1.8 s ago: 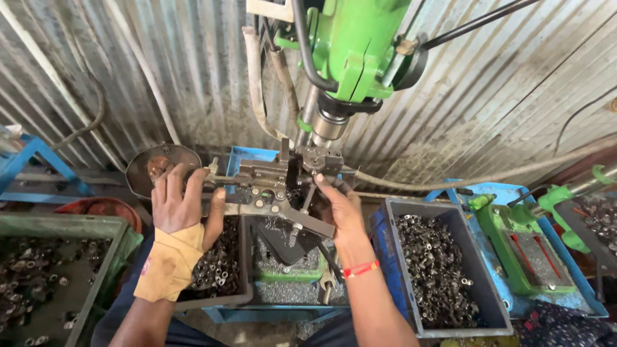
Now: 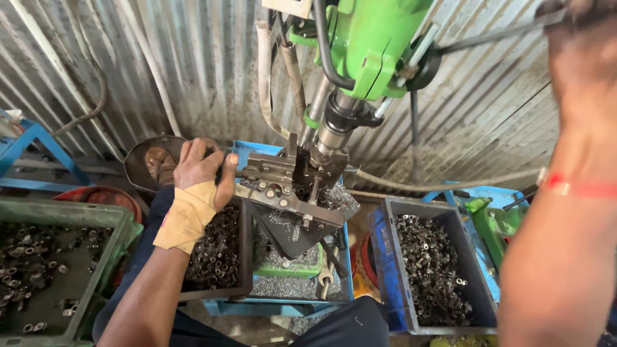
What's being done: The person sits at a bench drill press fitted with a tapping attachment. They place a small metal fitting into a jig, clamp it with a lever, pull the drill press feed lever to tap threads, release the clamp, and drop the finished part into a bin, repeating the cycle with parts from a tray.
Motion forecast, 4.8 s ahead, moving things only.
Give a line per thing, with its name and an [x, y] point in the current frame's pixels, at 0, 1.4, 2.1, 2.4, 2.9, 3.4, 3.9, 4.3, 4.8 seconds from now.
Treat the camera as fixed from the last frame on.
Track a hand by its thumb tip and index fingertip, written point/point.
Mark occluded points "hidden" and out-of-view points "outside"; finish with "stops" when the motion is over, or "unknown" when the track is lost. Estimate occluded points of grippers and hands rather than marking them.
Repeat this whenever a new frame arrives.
silver toggle clamp lever: [239, 191] [237, 192] [237, 196] [238, 221] [239, 224] [238, 224] [231, 218] [241, 191] [242, 190]
black drill press feed lever: hidden [481, 93] [470, 115] [478, 34] [478, 34] [478, 34] [478, 34] [478, 34] [478, 11]
small metal fitting: hidden hidden hidden hidden hidden [325, 214] [313, 178] hidden hidden
left hand: [233, 160]/[224, 163] [230, 159]/[221, 161] [224, 176]/[220, 163] [229, 240]/[222, 225] [232, 241]/[226, 232] [231, 241]/[224, 234] [220, 226]/[215, 221] [233, 163]/[229, 157] [237, 163]/[229, 166]

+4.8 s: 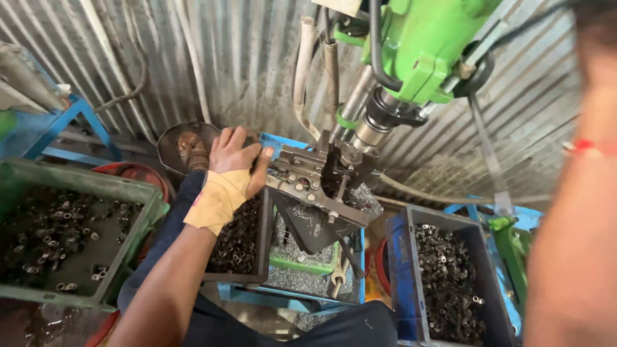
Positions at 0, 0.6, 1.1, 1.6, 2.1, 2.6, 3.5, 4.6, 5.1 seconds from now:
silver toggle clamp lever: [270, 181] [270, 182] [266, 182] [266, 182] [266, 183] [262, 210] [262, 213] [263, 211] [269, 185]
black drill press feed lever: [535, 21] [551, 91] [545, 101] [542, 108] [527, 116] [524, 49] stops
left hand: [268, 154]/[259, 156] [266, 154]/[258, 154] [263, 153]/[255, 152] [264, 154]/[256, 153] [263, 158]/[258, 153] [254, 227]/[249, 221] [255, 226]/[246, 226] [255, 224]/[246, 225] [271, 157]/[259, 157]
right hand: outside/[580, 0] outside/[609, 104] outside/[616, 147] outside/[598, 178] [579, 192]/[544, 190] [355, 178]/[348, 179] [322, 222]/[326, 213] [349, 190]/[347, 179] [448, 126]/[429, 126]

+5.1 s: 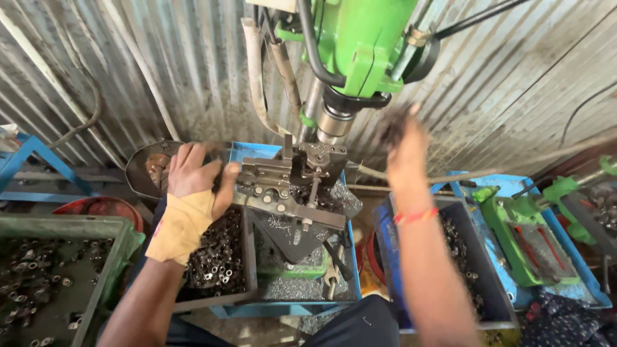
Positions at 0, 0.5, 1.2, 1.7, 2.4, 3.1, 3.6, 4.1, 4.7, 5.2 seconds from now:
silver toggle clamp lever: [238, 199] [239, 198] [238, 198] [238, 198] [234, 218] [237, 228] [239, 227] [237, 227] [238, 198] [237, 197]
black drill press feed lever: [480, 17] [504, 14] [495, 73] [489, 83] [469, 24] [469, 24] [469, 24] [469, 24] [469, 24] [496, 19]
small metal fitting: hidden hidden hidden hidden hidden hidden [323, 221] [308, 184] hidden hidden
left hand: [234, 170]/[223, 172] [235, 168]/[222, 173] [231, 164]/[220, 165] [231, 165]/[218, 168] [219, 220]/[213, 197] [234, 244]/[228, 238] [233, 242]/[226, 241] [230, 241]/[224, 240] [232, 170]/[224, 167] [233, 168]/[225, 168]
right hand: [413, 109]/[395, 111] outside outside/[592, 101] outside/[567, 141] [422, 165]/[422, 158] [292, 250]/[289, 240] [320, 226]/[328, 224] [320, 183]/[318, 184] [419, 98]/[396, 101] outside

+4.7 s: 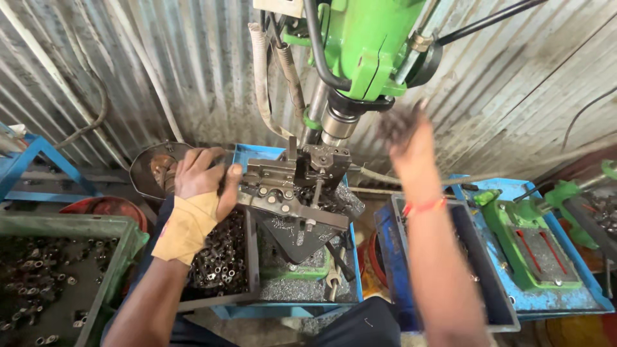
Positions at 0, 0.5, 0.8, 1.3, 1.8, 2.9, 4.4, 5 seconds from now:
silver toggle clamp lever: [243, 199] [241, 198] [243, 199] [243, 199] [244, 199] [242, 231] [298, 252] [298, 252]
black drill press feed lever: [492, 19] [497, 27] [490, 72] [496, 84] [474, 110] [485, 21] stops
left hand: [237, 171]/[229, 168] [238, 169]/[230, 169] [237, 169]/[229, 168] [235, 169]/[227, 168] [235, 168]/[226, 169] [238, 248]/[232, 240] [295, 165]/[307, 138] [387, 46]/[384, 41]
right hand: [421, 102]/[398, 105] outside outside/[600, 77] outside/[592, 121] [603, 165]/[536, 164] [299, 253]/[300, 247] [401, 51]/[414, 45] [401, 56]/[404, 44]

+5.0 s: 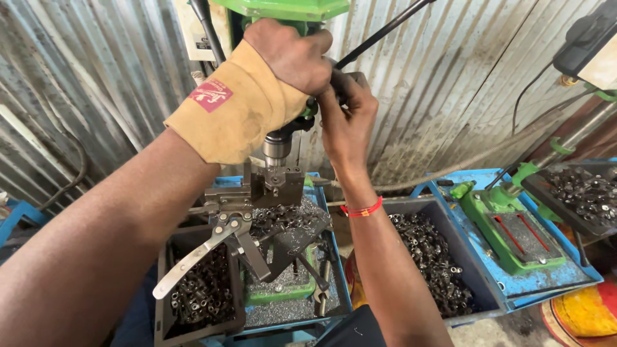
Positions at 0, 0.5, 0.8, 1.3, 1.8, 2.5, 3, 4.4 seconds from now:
silver toggle clamp lever: [191, 262] [191, 262] [191, 262] [208, 244] [195, 245] [193, 227] stops
black drill press feed lever: [383, 32] [383, 32] [383, 32] [383, 32] [383, 32] [387, 42] [362, 86] hidden
small metal fitting: hidden hidden hidden [311, 209] [291, 198] hidden hidden hidden
left hand: [308, 76]/[305, 71] [295, 97]/[303, 83] [226, 207]/[228, 189] [202, 253]/[200, 256] [192, 240]/[187, 234] [204, 196]/[196, 201] [201, 196]/[192, 201] [194, 203]/[192, 201]
right hand: [319, 82]/[322, 72] [328, 88]/[326, 88] [315, 213]/[316, 193] [313, 209]/[310, 205] [302, 194]/[303, 191] outside [511, 91]/[470, 74] [458, 149]/[442, 137]

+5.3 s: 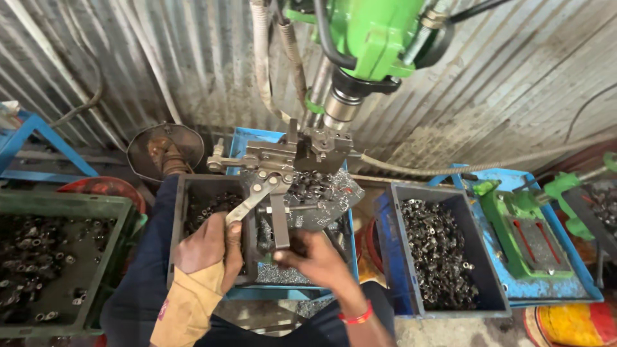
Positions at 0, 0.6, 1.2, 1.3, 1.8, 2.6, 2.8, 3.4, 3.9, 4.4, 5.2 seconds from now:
silver toggle clamp lever: [240, 211] [241, 208] [240, 209] [239, 209] [239, 180] [240, 180] [239, 179] [234, 183] [235, 181] [236, 181] [238, 213]
black drill press feed lever: [480, 9] [480, 9] [480, 9] [480, 9] [480, 9] [507, 44] [503, 49] [499, 64] [488, 68] [477, 84] [460, 10]
small metal fitting: hidden [338, 188] [312, 167] [311, 166] hidden hidden hidden hidden hidden hidden hidden
left hand: [236, 225]/[230, 226] [234, 222]/[226, 224] [232, 225]/[223, 231] [230, 222]/[222, 226] [230, 151]/[226, 146] [233, 149]/[227, 146] [232, 149]/[225, 148] [227, 151]/[219, 156] [230, 151]/[221, 150] [232, 150]/[223, 148] [233, 235]/[225, 218]
right hand: [286, 256]/[288, 247] [336, 194]/[340, 183] [323, 174]/[320, 168] [321, 170]/[319, 165] [405, 115]/[392, 114] outside outside outside/[607, 102] outside/[580, 119] outside/[554, 138] [335, 160]/[324, 159]

